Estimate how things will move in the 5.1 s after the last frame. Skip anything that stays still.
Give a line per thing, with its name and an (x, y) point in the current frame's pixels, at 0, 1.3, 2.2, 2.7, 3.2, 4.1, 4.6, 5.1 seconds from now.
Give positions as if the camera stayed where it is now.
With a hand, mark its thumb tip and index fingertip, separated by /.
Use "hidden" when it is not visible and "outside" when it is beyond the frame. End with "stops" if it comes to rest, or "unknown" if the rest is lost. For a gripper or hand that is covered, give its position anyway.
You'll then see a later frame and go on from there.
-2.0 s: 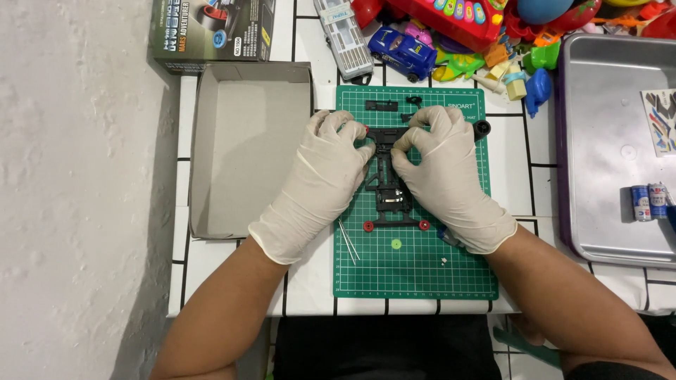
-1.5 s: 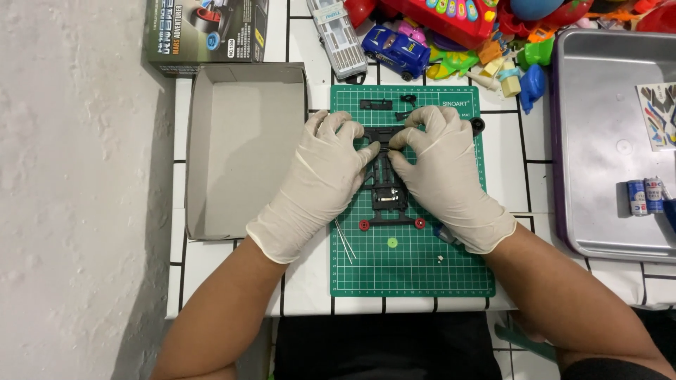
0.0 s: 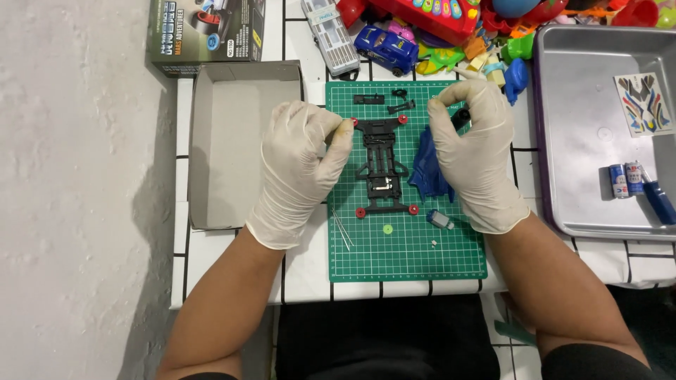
small black plastic piece: (399, 93) (399, 93) (400, 93) (392, 106) (382, 123) (374, 141) (391, 126) hidden
left hand: (346, 119)/(338, 136) (338, 122)/(347, 98) (338, 113)/(341, 88) (342, 120)/(345, 90) (364, 127)/(370, 103) (369, 138)/(372, 133) (372, 143)/(369, 115) (373, 165)/(358, 146)
right hand: (435, 98)/(441, 104) (453, 94)/(443, 88) (412, 87)/(399, 83) (407, 99)/(406, 100) (383, 129)/(380, 114) (369, 149)/(373, 139) (391, 124)/(392, 115) (391, 134)/(395, 131)

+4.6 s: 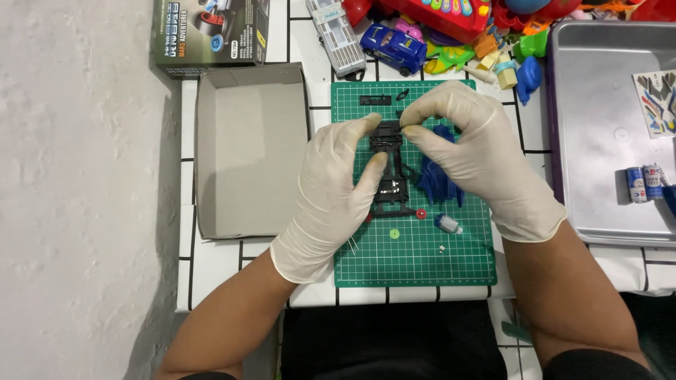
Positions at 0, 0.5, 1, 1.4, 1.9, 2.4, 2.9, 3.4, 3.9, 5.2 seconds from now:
black toy car chassis: (390, 169) (386, 167) (387, 166) (388, 167) (388, 167) (389, 166) (380, 161) (373, 164) (373, 164) (381, 165)
small red roller: (369, 218) hidden hidden hidden hidden hidden hidden (350, 220) (350, 221) (356, 217)
left hand: (381, 149)/(377, 120) (381, 168)/(366, 150) (376, 172)/(375, 139) (376, 172)/(376, 139) (372, 173)/(375, 141) (371, 168)/(375, 144) (372, 156)/(360, 125) (365, 140)/(368, 128) (364, 144)/(366, 134) (365, 147)/(367, 126)
right hand: (400, 128)/(402, 120) (399, 137)/(403, 134) (397, 140)/(401, 138) (393, 139)/(397, 138) (394, 140)/(395, 138) (394, 139)/(394, 138) (394, 132)/(396, 133) (388, 134)/(388, 133) (378, 131)/(380, 133) (392, 142)/(382, 111)

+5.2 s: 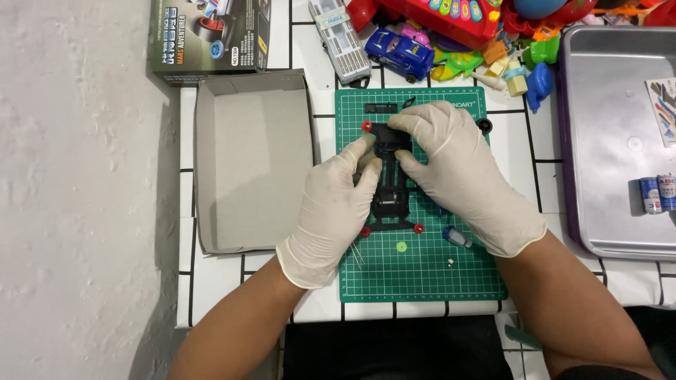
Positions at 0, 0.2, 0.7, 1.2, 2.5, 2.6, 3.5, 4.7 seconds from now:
flat black rectangular cover plate: (380, 108) (380, 108) (380, 108) (380, 108) (398, 141) (398, 143) (394, 142) (391, 141)
left hand: (375, 160)/(376, 138) (370, 157)/(372, 132) (367, 159)/(376, 142) (371, 170)/(380, 148) (382, 149)/(391, 139) (382, 149)/(390, 138) (379, 156)/(386, 143) (368, 156)/(371, 154)
right hand: (401, 153)/(392, 121) (403, 155)/(392, 131) (400, 158)/(389, 136) (418, 131)/(396, 121) (416, 155)/(408, 124) (415, 152)/(407, 131) (412, 155)/(402, 141) (409, 151)/(398, 141)

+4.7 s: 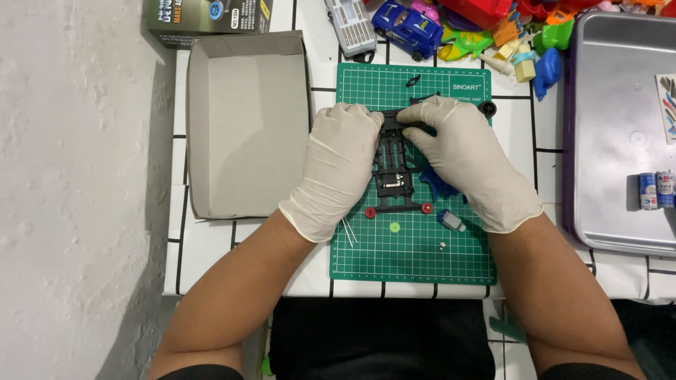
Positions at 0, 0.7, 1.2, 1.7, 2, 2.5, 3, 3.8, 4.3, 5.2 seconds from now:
black toy car chassis: (393, 161) (397, 159) (397, 159) (395, 132) (401, 121) (412, 118) (404, 123) (404, 127) (403, 131) (415, 140)
small red roller: (371, 212) (380, 213) (385, 213) (368, 190) hidden hidden hidden hidden hidden (372, 197)
left hand: (367, 134)/(369, 132) (381, 135)/(368, 130) (380, 130)/(376, 124) (376, 110)/(382, 93) (383, 99)/(392, 86) (399, 114)/(377, 60) (403, 115)/(396, 88) (398, 110)/(394, 88) (399, 120)/(391, 97) (412, 137)/(397, 108)
right hand: (408, 129)/(397, 118) (405, 130)/(396, 119) (404, 128)/(394, 119) (411, 104)/(415, 88) (420, 94)/(451, 88) (430, 102)/(481, 96) (420, 112)/(473, 100) (412, 119)/(423, 96) (415, 125)/(441, 89) (430, 119)/(451, 106)

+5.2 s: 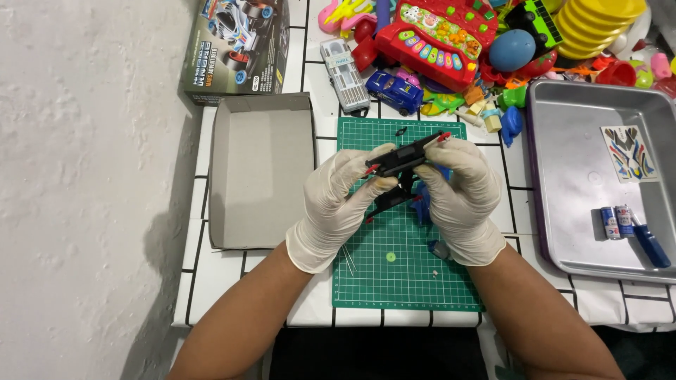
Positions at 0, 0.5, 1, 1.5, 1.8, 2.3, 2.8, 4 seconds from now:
black toy car chassis: (402, 175) (401, 177) (400, 172) (405, 176) (404, 173) (402, 178) (393, 175) (385, 179)
small red roller: (370, 221) (370, 227) hidden hidden hidden (395, 229) stops
left hand: (400, 173)/(387, 151) (396, 175)/(386, 151) (396, 171)/(389, 145) (395, 168)/(393, 145) (401, 175)/(389, 151) (389, 172)/(384, 155) (377, 154)/(378, 149) (373, 149)/(373, 152)
right hand: (414, 160)/(430, 150) (413, 161)/(427, 154) (411, 159)/(423, 154) (418, 168)/(435, 168) (417, 164)/(435, 167) (416, 162)/(428, 147) (401, 159)/(409, 143) (397, 150)/(400, 138)

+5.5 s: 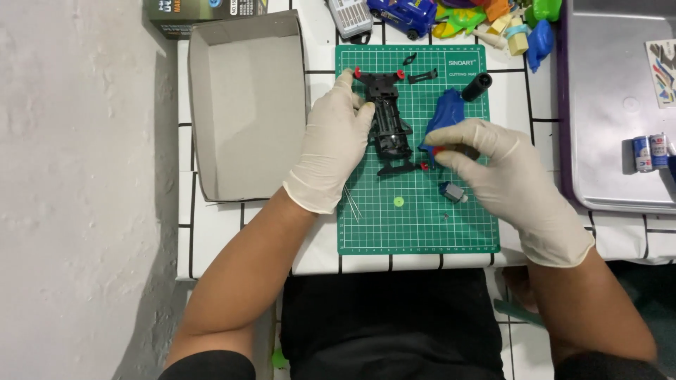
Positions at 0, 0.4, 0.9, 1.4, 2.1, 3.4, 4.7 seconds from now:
small red roller: (437, 152) (401, 131) (368, 176) (364, 174) stops
left hand: (365, 105)/(346, 68) (371, 112)/(368, 62) (378, 117)/(391, 96) (387, 110)/(388, 99) (378, 139)/(381, 94) (376, 136)/(375, 89) (373, 134)/(376, 94)
right hand: (438, 156)/(428, 141) (403, 139)/(393, 125) (370, 182)/(363, 175) (368, 179)/(360, 172) (411, 120)/(399, 97) (398, 105)/(386, 87) (404, 102)/(391, 88)

